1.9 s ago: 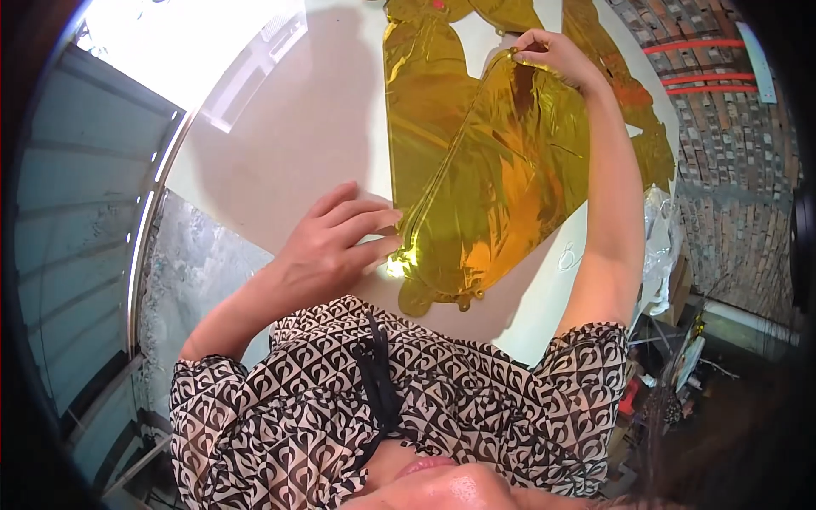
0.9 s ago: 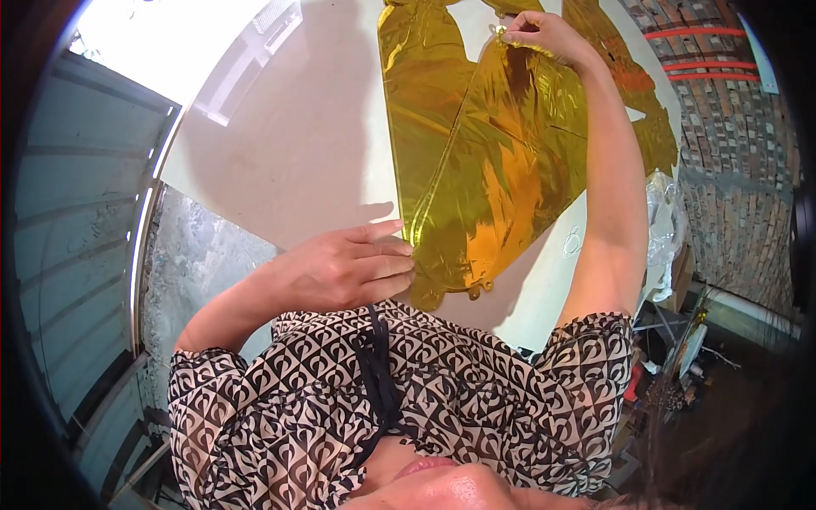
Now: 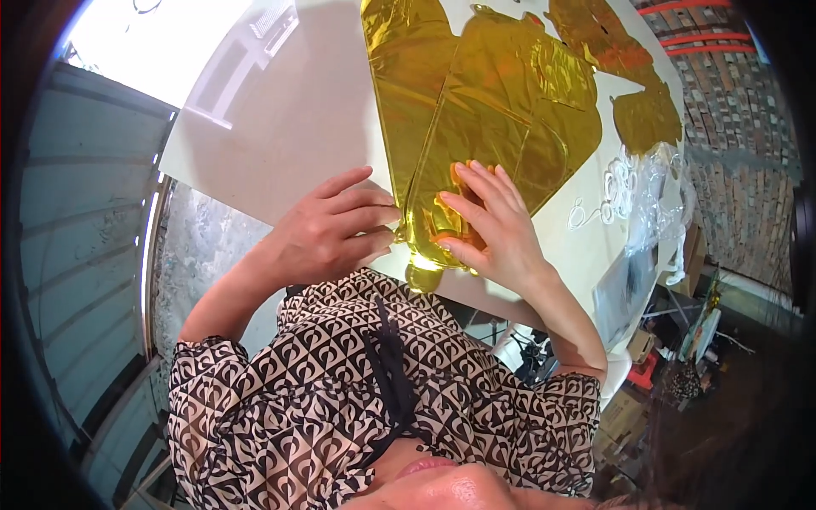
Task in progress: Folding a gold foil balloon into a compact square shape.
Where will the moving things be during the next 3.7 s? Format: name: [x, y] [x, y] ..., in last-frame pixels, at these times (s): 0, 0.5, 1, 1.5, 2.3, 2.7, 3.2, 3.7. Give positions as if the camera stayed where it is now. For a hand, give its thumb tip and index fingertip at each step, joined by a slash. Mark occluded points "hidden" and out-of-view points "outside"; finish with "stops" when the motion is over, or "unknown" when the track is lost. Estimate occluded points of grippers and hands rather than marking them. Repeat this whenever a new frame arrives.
gold foil balloon: [472, 130] [470, 117] [472, 116] [487, 120] [484, 126] [483, 132] [481, 133] [489, 130]
left hand: [378, 246]/[384, 237] [370, 42]/[342, 19] [372, 38]/[366, 27] [395, 21]/[396, 6] [479, 96]/[487, 67] [488, 111]/[492, 78] [493, 101]/[502, 71] [445, 91]/[458, 67]
right hand: [446, 243]/[446, 195] [439, 240]/[438, 192] [436, 234]/[436, 190] [432, 227]/[432, 185] [429, 238]/[424, 194] [414, 241]/[405, 208] [397, 249]/[389, 207] [391, 246]/[384, 206]

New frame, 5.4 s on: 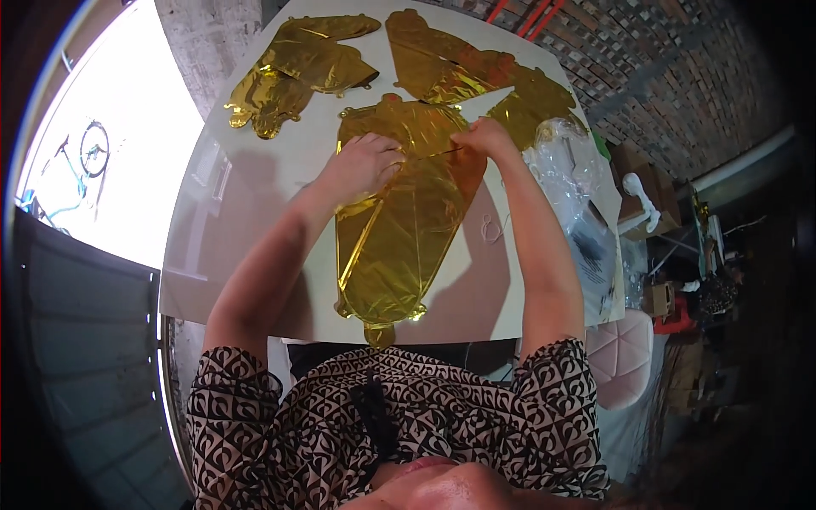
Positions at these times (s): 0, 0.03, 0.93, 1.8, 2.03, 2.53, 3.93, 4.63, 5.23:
gold foil balloon: [402, 208] [405, 207] [382, 207] [380, 213] stops
left hand: [392, 170]/[400, 159] [395, 169]/[402, 159] [395, 171]/[405, 154] [393, 170]/[401, 136] [396, 166]/[401, 135] [328, 99]/[334, 86] [402, 150]/[404, 112] [392, 114]/[387, 80] [359, 294]/[354, 240]
right hand: [453, 139]/[473, 141] [452, 140]/[473, 141] [419, 71]/[413, 61] [391, 206]/[408, 161] [391, 208]/[408, 162] [388, 210]/[398, 167] [415, 151]/[409, 125] [414, 202]/[411, 164] [399, 252]/[397, 196]

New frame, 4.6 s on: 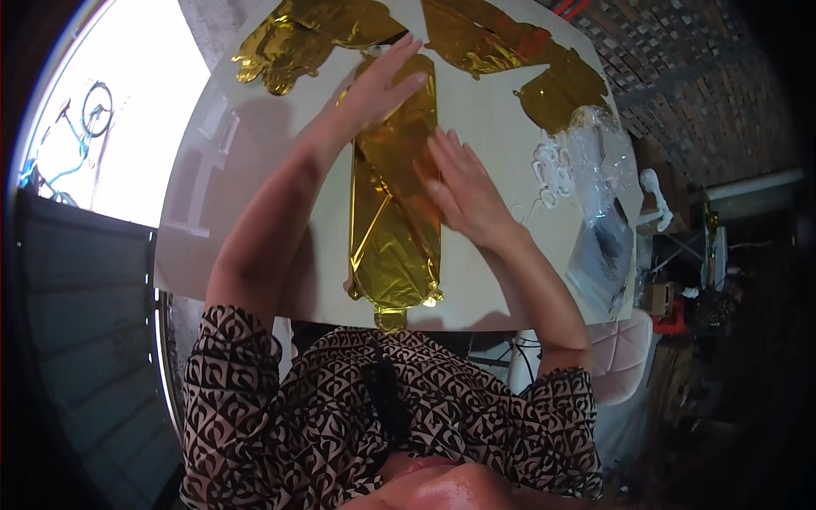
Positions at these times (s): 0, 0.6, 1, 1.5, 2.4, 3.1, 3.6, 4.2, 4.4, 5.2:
left hand: [421, 79]/[418, 43] [371, 267]/[370, 208] [363, 270]/[371, 213] [380, 222]/[395, 175] [380, 227]/[396, 182] [380, 226]/[398, 180] [386, 227]/[401, 178] [375, 114]/[359, 118] [381, 132]/[381, 110] [379, 135]/[396, 117]
right hand: [436, 174]/[437, 134] [415, 225]/[418, 165] [415, 230]/[414, 170] [430, 273]/[422, 213] [426, 274]/[425, 210] [419, 155]/[429, 111] [408, 135]/[424, 94] [397, 132]/[415, 91] [397, 132]/[416, 90] [393, 140]/[429, 78]

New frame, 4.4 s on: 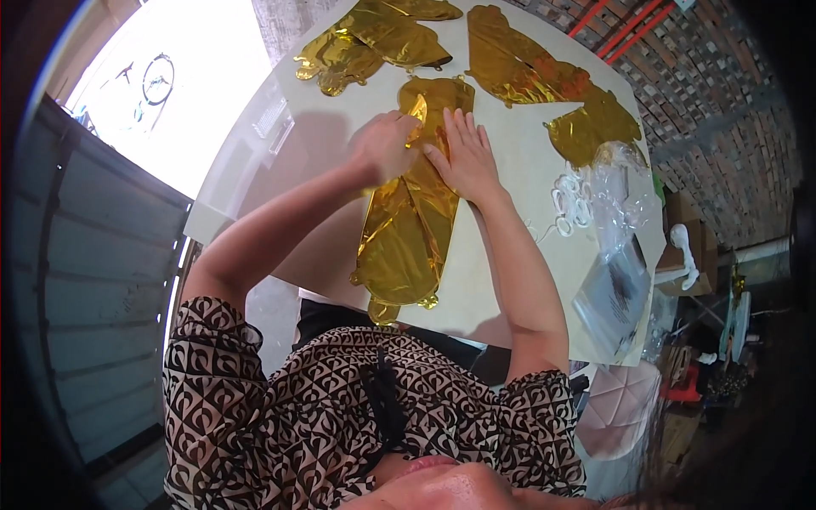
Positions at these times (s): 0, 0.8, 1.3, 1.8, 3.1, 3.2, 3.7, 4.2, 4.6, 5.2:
left hand: [412, 144]/[415, 125] [409, 146]/[427, 132] [411, 143]/[422, 123] [407, 146]/[422, 123] [416, 161]/[428, 136] [414, 159]/[427, 131] [399, 88]/[389, 96] [410, 85]/[406, 86] [418, 90]/[425, 84] [422, 81]/[430, 78]
right hand: [427, 148]/[450, 111] [422, 154]/[462, 100] [425, 154]/[433, 125] [441, 145]/[448, 122] [422, 164]/[437, 126] [420, 167]/[439, 126] unknown

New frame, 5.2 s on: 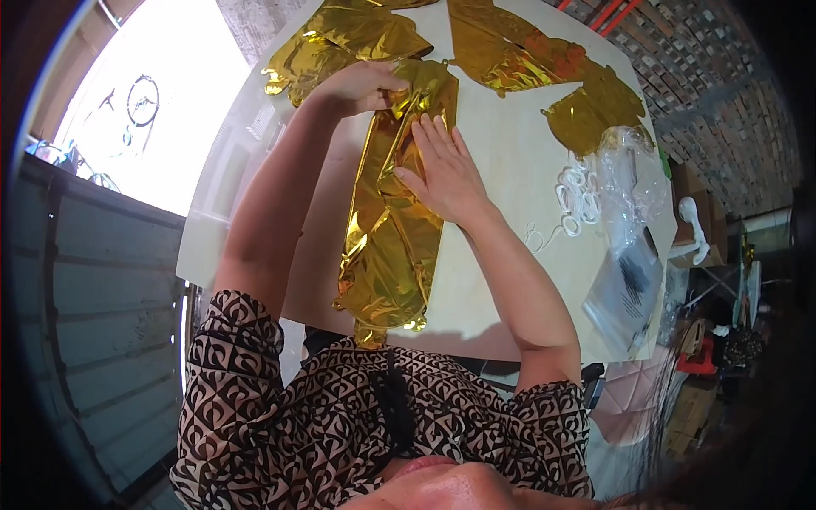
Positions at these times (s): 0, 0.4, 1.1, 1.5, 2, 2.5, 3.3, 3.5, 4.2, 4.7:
left hand: [405, 79]/[415, 74] [407, 91]/[425, 73] [444, 88]/[431, 81] [441, 89]/[432, 77] [429, 80]/[411, 81] [424, 83]/[414, 85] [384, 111]/[386, 81] [391, 114]/[391, 100] [388, 86]/[383, 71] [398, 67]/[402, 68]

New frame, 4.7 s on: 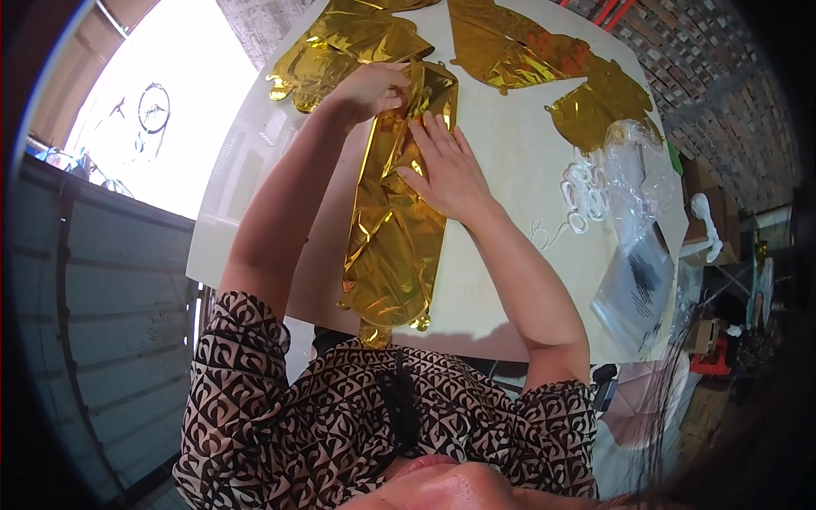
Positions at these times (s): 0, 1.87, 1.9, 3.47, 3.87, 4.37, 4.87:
gold foil balloon: [400, 204] [398, 205] [401, 205] [406, 211] [405, 212] [415, 207] [419, 204]
left hand: [406, 70]/[410, 70] [417, 53]/[419, 66] [419, 50]/[423, 65] [421, 80]/[403, 53] [414, 124]/[430, 101] [422, 124]/[435, 104] [428, 120]/[439, 100]

